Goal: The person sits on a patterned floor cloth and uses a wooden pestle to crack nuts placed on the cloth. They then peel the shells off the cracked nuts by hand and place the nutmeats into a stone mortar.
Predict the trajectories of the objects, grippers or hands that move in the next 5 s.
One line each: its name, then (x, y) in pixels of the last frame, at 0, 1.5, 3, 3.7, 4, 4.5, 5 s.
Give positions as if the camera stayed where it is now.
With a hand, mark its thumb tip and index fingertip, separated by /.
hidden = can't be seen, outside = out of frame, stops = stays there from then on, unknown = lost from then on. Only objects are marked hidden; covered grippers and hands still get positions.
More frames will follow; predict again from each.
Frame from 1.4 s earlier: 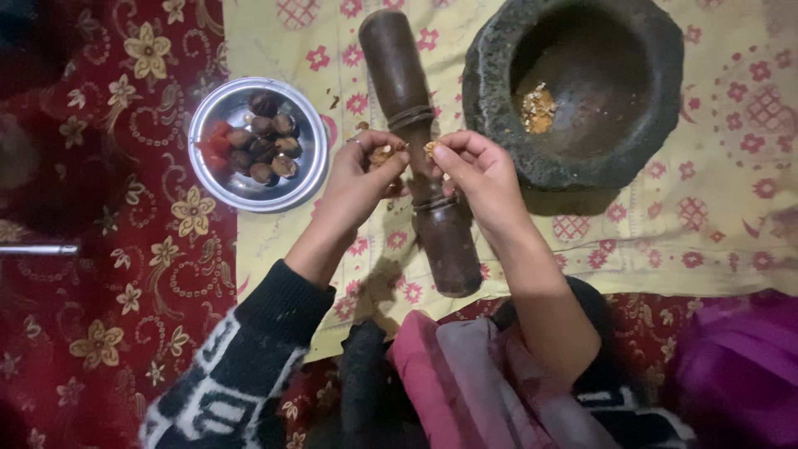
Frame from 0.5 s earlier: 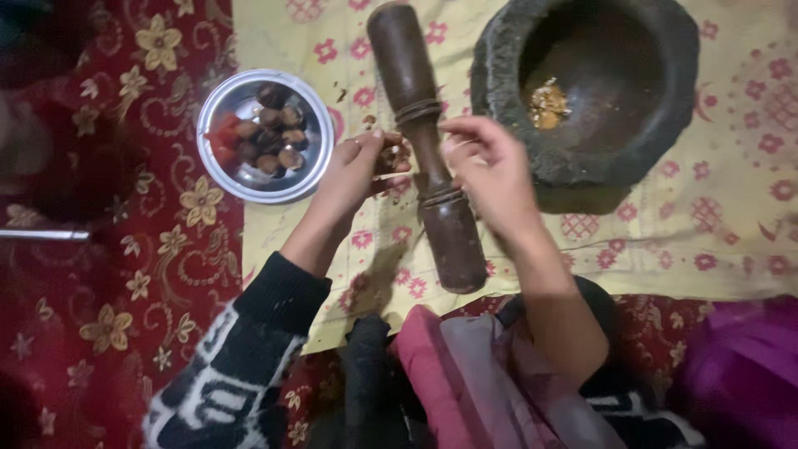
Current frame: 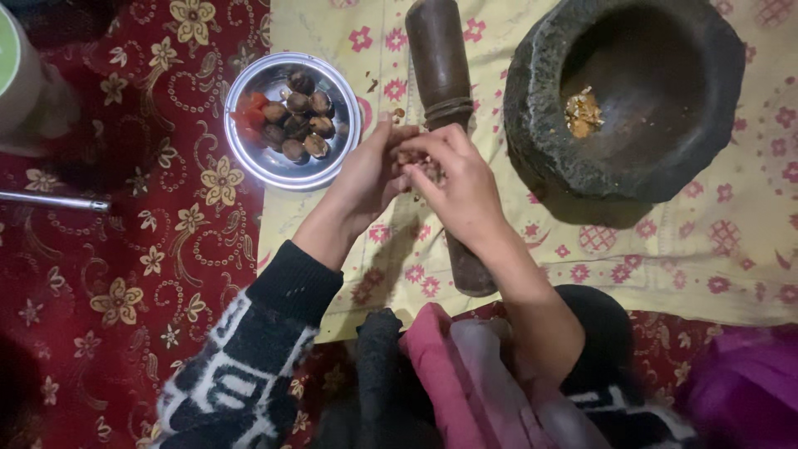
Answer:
cracked walnut: (414, 162) (437, 137) hidden hidden hidden hidden hidden
brown walnut: hidden hidden hidden hidden hidden (285, 71) (388, 35)
left hand: (383, 116)/(419, 131) (424, 133)/(434, 121) (311, 103)/(299, 94) (275, 117)/(264, 92) (283, 121)/(263, 91) (311, 104)/(274, 72) (401, 67)/(373, 25)
right hand: (415, 170)/(412, 146) (450, 134)/(448, 121) (403, 119)/(399, 124) (367, 128)/(361, 104) (391, 117)/(385, 100) (420, 115)/(416, 101) (431, 157)/(474, 139)

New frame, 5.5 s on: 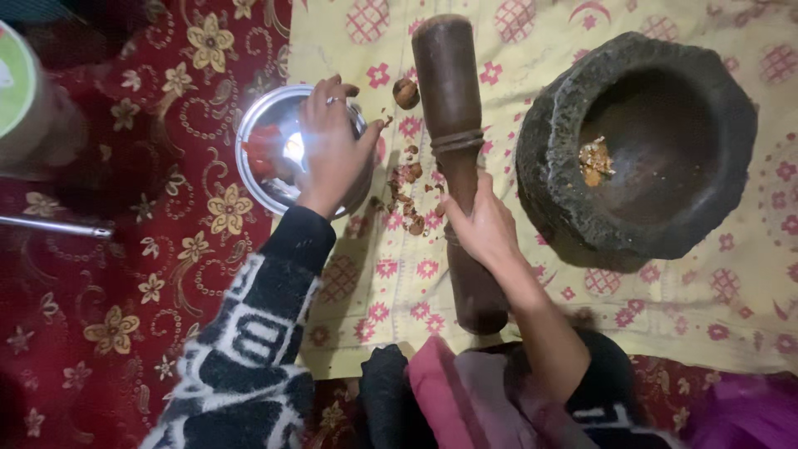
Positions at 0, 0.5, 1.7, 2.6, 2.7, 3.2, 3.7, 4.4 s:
dark wooden pestle: (461, 175) (441, 201) (459, 190) (458, 180) stops
brown walnut: (405, 92) (405, 92) (405, 92) (405, 92) (405, 92) (369, 45) (406, 160) (420, 192)
left hand: (377, 125)/(351, 92) (366, 135)/(335, 103) (360, 128)/(340, 121) (333, 75)/(330, 72) (340, 105)/(340, 104) (363, 110)/(363, 107) (403, 172)/(398, 157) (403, 176)/(400, 167)
right hand: (443, 197)/(476, 165) (419, 189)/(462, 160) (428, 195)/(457, 153) (349, 234)/(339, 232) (392, 149)/(383, 140) (383, 83)/(383, 52) (409, 181)/(418, 142) (416, 200)/(426, 161)

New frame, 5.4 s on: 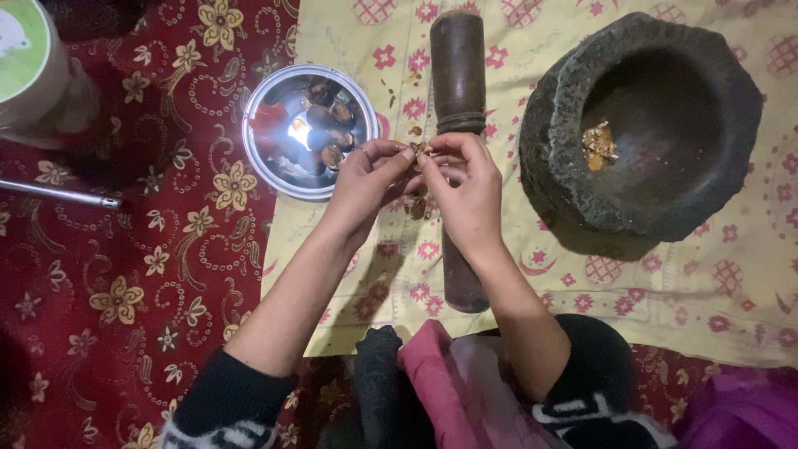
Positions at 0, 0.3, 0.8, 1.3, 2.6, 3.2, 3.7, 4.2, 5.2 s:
brown walnut: (419, 151) (418, 152) (423, 153) (423, 150) (425, 156) (419, 160) (422, 170) (415, 162) (419, 164)
bunch of walnut kernel bits: hidden hidden hidden hidden hidden hidden (460, 162) (437, 179) (455, 170)
left hand: (406, 151)/(409, 151) (402, 150)/(405, 154) (414, 156)/(422, 152) (407, 148)/(413, 150) (413, 155)/(418, 149) (410, 163)/(413, 159) (410, 168)/(412, 160) (400, 154)/(409, 153) (409, 161)/(410, 158)
right hand: (423, 160)/(433, 145) (422, 161)/(430, 144) (425, 165)/(432, 144) (432, 159)/(443, 152) (438, 151)/(429, 145) (428, 164)/(426, 154) (434, 156)/(433, 151) (416, 172)/(422, 150) (428, 162)/(430, 161)

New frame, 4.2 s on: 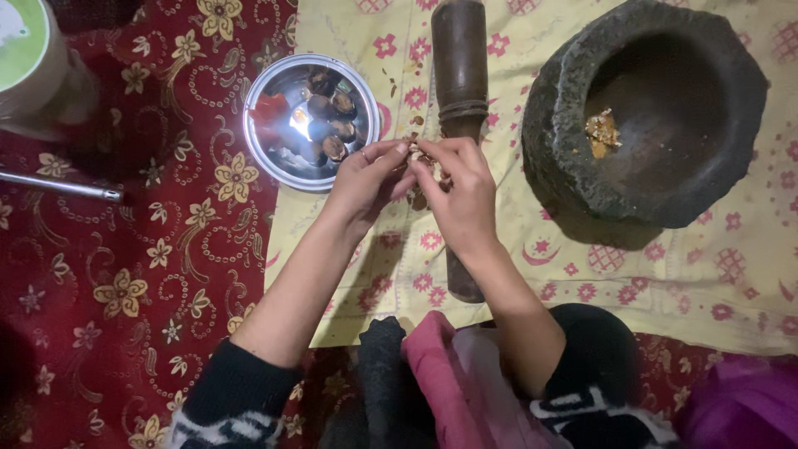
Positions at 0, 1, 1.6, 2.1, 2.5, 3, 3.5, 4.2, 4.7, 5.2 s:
brown walnut: (415, 155) (420, 156) (492, 146) (479, 146) (388, 179) (407, 156) (411, 149) (417, 160) (414, 155) (433, 157)
bunch of walnut kernel bits: (438, 172) (456, 163) (508, 163) (605, 128) (605, 128) hidden hidden hidden hidden hidden
left hand: (400, 147)/(409, 146) (409, 154)/(410, 151) (480, 140)/(478, 139) (467, 135)/(467, 139) (386, 183)/(386, 183) (398, 165)/(397, 157) (402, 152)/(406, 148) (402, 155)/(415, 151) (401, 152)/(406, 151) (417, 150)/(428, 152)
right hand: (415, 164)/(421, 142) (428, 155)/(430, 153) (502, 141)/(503, 141) (717, 107)/(704, 89) (491, 126)/(482, 135) (404, 167)/(413, 141) (419, 161)/(419, 138) (434, 155)/(427, 142) (422, 162)/(421, 137) (509, 139)/(513, 120)

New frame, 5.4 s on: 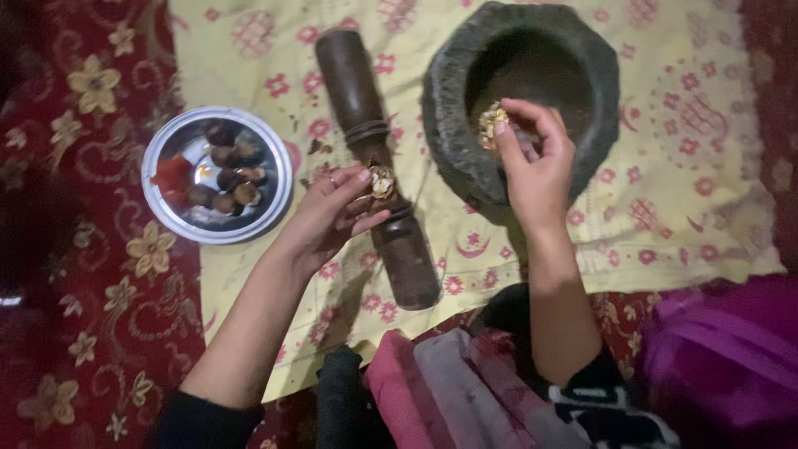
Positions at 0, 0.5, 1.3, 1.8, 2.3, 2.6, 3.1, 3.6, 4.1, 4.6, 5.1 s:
dark wooden pestle: (378, 171) (378, 171) (378, 171) (378, 171) (385, 169) (382, 163) (364, 121) (377, 150) (365, 165) (387, 142) (370, 145)
brown walnut: (380, 182) (370, 178) (362, 178) (351, 175) (309, 95) (304, 96) (296, 91) (310, 99) (313, 99) (315, 100) (311, 110)
left hand: (364, 176)/(375, 175) (366, 190)/(362, 171) (347, 182)/(360, 180) (335, 181)/(348, 182) (310, 108)/(297, 87) (308, 107)/(291, 89) (288, 111)/(274, 103) (307, 118)/(303, 104) (258, 107)/(252, 92) (313, 117)/(293, 97) (316, 126)/(297, 103)
right hand: (500, 129)/(504, 110) (392, 183)/(381, 159) (373, 164)/(362, 151) (369, 159)/(360, 152) (369, 189)/(393, 169) (368, 180)/(387, 163) (345, 144)/(369, 93) (365, 171)/(383, 137) (347, 174)/(378, 139) (372, 158)/(397, 129) (360, 141)/(360, 106)

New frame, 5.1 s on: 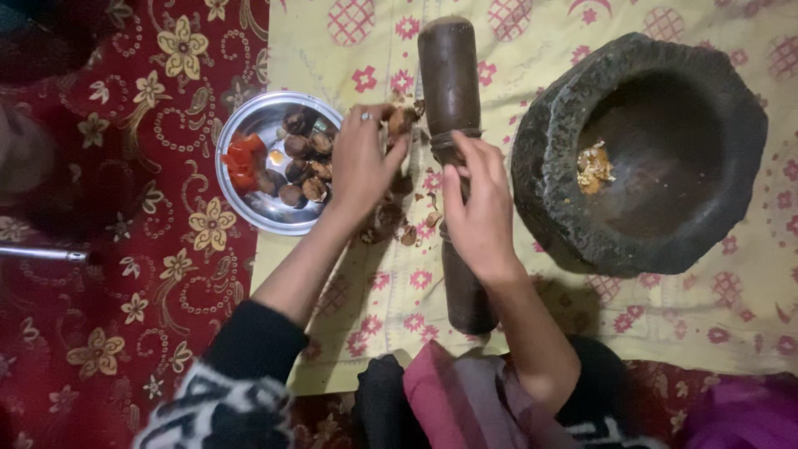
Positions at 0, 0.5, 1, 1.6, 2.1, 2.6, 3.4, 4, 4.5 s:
dark wooden pestle: (459, 176) (453, 195) stops
brown walnut: (400, 121) (397, 194) (401, 212) (417, 212) (408, 209) (421, 200) (418, 208) (421, 212) (414, 205)
left hand: (402, 139)/(388, 112) (399, 211)/(392, 178) (403, 231)/(399, 198) (406, 230)/(411, 196) (411, 225)/(405, 195) (402, 220)/(392, 187) (403, 210)/(415, 198) (410, 215)/(418, 210) (401, 210)/(412, 201)
right hand: (450, 171)/(458, 133) (414, 202)/(407, 177) (419, 210)/(411, 192) (447, 196)/(438, 180) (421, 206)/(419, 194) (437, 202)/(432, 181) (440, 211)/(431, 197) (430, 223)/(422, 198) (427, 221)/(429, 207)

